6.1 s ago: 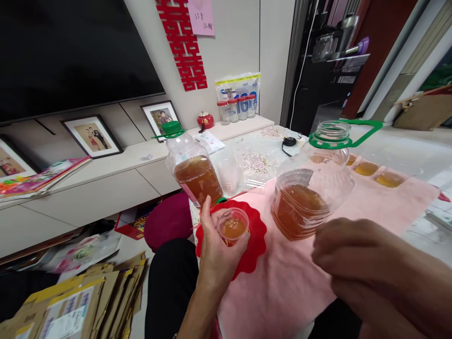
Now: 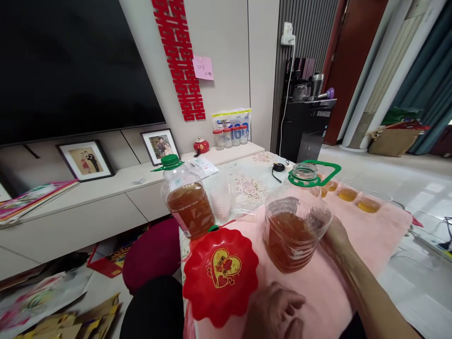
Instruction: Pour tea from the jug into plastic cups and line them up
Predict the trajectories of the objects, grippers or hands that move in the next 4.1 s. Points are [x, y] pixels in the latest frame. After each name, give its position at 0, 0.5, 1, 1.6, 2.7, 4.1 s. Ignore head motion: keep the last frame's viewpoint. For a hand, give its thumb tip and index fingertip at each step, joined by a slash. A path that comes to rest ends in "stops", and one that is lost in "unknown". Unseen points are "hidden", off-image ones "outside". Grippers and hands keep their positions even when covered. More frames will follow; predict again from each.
left hand: [284, 314]/[296, 296] [233, 224]/[229, 214] [240, 220]/[241, 218] [242, 221]/[244, 222] [252, 221]/[246, 222] [227, 261]/[219, 268]
right hand: [314, 204]/[309, 204] [309, 204]/[304, 204] [309, 203]/[303, 203] [308, 203]/[302, 203] [304, 204]/[300, 205] [308, 204]/[303, 207]

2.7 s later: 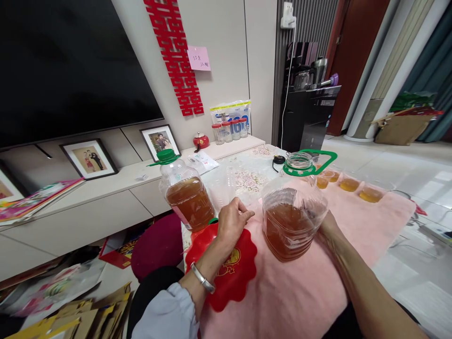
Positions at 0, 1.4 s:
left hand: [250, 213]/[245, 214] [226, 252]/[218, 258]

